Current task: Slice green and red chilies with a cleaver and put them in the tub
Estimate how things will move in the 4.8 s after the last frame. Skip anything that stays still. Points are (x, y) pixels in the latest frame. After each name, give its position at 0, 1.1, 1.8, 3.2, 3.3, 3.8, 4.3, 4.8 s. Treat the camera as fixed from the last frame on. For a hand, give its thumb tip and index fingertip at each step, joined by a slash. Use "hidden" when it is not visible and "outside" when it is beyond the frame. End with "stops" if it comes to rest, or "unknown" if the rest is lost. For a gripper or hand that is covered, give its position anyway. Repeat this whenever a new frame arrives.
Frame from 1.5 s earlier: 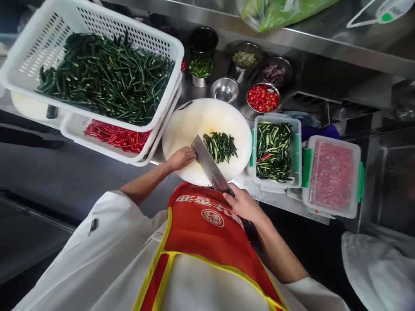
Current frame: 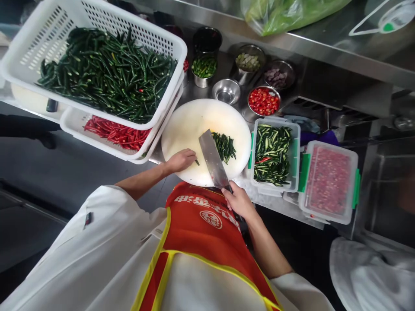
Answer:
steel cleaver with black handle: (215, 164) (239, 155) (228, 180) (308, 226) (307, 225) (310, 225) (304, 224) (231, 184)
pile of sliced green chilies: (224, 146) (224, 146) (235, 148) (276, 165) stops
few green chili pieces: (196, 162) (201, 155) hidden (212, 155) (212, 155) (212, 155) (212, 155) (215, 164)
left hand: (195, 160)/(198, 159) (199, 155)/(202, 156) (229, 148)/(219, 134) (280, 182)/(283, 178) (279, 181)/(282, 178) (279, 181)/(286, 177) (275, 163)/(276, 162) (213, 165)/(213, 156)
right hand: (223, 188)/(225, 191) (236, 180)/(240, 182) (228, 191)/(231, 191) (289, 246)/(292, 251) (289, 246)/(292, 251) (291, 246)/(294, 251) (286, 245)/(290, 249) (234, 210)/(235, 209)

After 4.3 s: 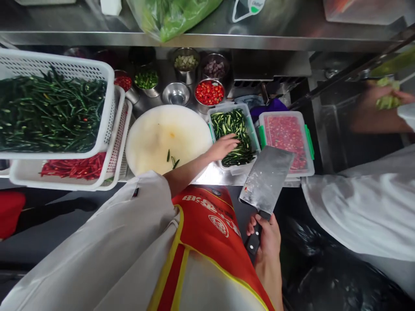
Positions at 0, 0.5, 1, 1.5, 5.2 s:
steel cleaver with black handle: (265, 190) (201, 178) (214, 163) (267, 156) (179, 154)
few green chili pieces: (172, 159) (178, 165) (209, 150) (219, 143) hidden
left hand: (232, 146)/(235, 144) (182, 166)/(180, 157) (210, 150)/(212, 141) (222, 143)/(223, 144) (50, 167)/(43, 169)
right hand: (253, 214)/(261, 217) (209, 201)/(210, 199) (212, 190)/(214, 189) (247, 182)/(256, 183) (184, 171)/(190, 171)

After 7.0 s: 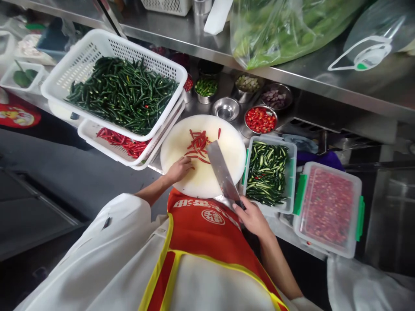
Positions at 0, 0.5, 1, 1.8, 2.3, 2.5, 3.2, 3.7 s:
steel cleaver with black handle: (224, 175) (210, 189) (206, 183) (213, 190) (221, 188) (225, 187) (221, 193) (214, 182)
slender red chili: hidden (195, 161) (195, 161) (195, 161) (198, 155) (198, 169) (201, 174) (200, 174)
left hand: (191, 168)/(194, 169) (195, 179)/(198, 178) (195, 178)/(197, 179) (196, 177)/(197, 178) (203, 153)/(203, 152) (198, 166)/(201, 165) (202, 177)/(204, 178) (202, 177)/(203, 178)
right hand: (233, 204)/(232, 203) (227, 215)/(226, 217) (218, 207)/(215, 204) (226, 213)/(226, 213) unknown

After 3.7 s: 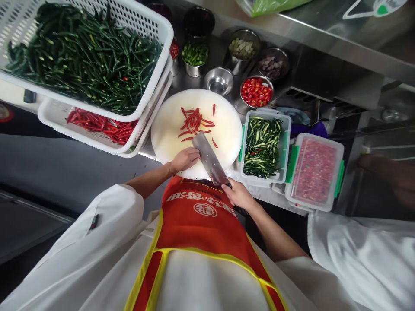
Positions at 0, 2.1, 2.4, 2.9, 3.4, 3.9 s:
steel cleaver with black handle: (212, 162) (221, 171) (223, 168) (215, 162) (216, 170) (219, 165)
slender red chili: (199, 155) (219, 146) stops
left hand: (199, 159)/(200, 160) (206, 129)/(207, 131) (203, 156)/(205, 157) (204, 156)/(205, 157) (195, 133)/(196, 136) (203, 156)/(203, 158)
right hand: (225, 187)/(225, 189) (233, 197)/(232, 200) (234, 194)/(236, 199) (226, 187)/(226, 188) (228, 195)/(229, 198) (229, 191)/(232, 196)

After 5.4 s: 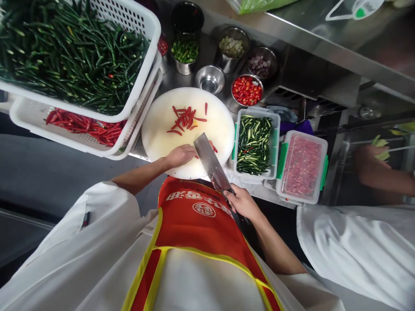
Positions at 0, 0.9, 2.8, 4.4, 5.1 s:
steel cleaver with black handle: (213, 165) hidden (210, 173) (209, 173) (212, 161)
small red chili: (206, 108) (206, 108) (206, 108) (206, 109) (192, 152)
left hand: (195, 157)/(198, 158) (200, 123)/(203, 123) (193, 129)/(192, 130) (202, 108)/(209, 107) (191, 153)/(193, 154)

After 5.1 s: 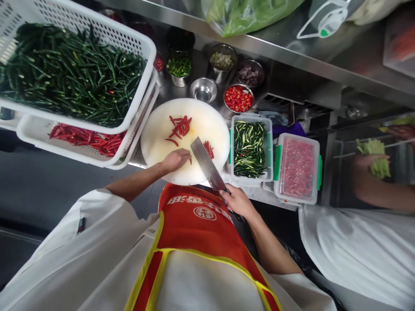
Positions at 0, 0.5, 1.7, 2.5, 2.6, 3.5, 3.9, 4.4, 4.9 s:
steel cleaver with black handle: (209, 167) (210, 169) (204, 171) (208, 171) (211, 173) (208, 166) (204, 157) (209, 164) (206, 168)
small red chili: (190, 159) (192, 157) (205, 152) stops
curved red chili: (172, 141) (172, 141) (172, 141) (172, 141) (172, 141) (172, 141) (172, 141) (183, 154) (190, 161)
left hand: (189, 160)/(191, 161) (190, 158)/(193, 160) (175, 135)/(177, 136) (190, 164)/(192, 165) (191, 164)/(192, 164) (193, 159)/(195, 160) (192, 157)/(195, 158) (181, 154)/(184, 156) (189, 161)/(190, 163)
right hand: (221, 191)/(225, 196) (223, 193)/(225, 197) (216, 195)/(219, 199) (224, 197)/(225, 200) (222, 196)/(222, 199) (220, 190)/(223, 194) (213, 179)/(216, 183) (220, 188)/(222, 191) (222, 191)/(222, 193)

